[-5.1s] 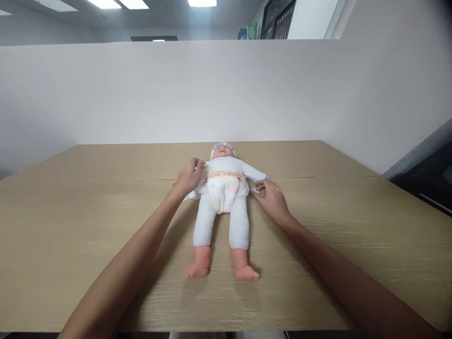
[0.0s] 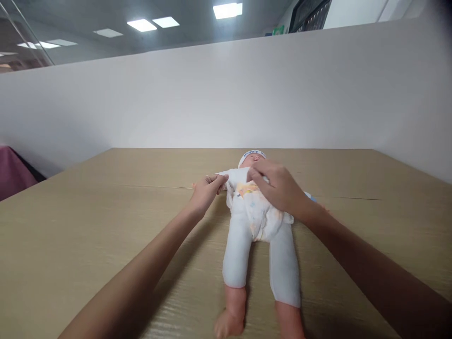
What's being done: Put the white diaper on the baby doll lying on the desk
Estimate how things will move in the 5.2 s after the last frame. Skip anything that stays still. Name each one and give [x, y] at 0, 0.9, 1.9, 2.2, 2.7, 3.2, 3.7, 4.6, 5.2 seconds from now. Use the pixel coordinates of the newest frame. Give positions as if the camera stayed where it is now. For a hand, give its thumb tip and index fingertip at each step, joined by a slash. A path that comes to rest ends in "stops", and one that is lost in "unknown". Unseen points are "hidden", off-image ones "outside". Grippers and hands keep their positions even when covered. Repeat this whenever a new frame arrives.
left hand: [229, 177]/[218, 191] [250, 186]/[247, 186] [258, 221]/[252, 229] [253, 240]/[243, 246] [253, 239]/[243, 243] [249, 239]/[246, 239] [251, 235]/[240, 226] [257, 234]/[248, 234] [251, 228]/[245, 225]

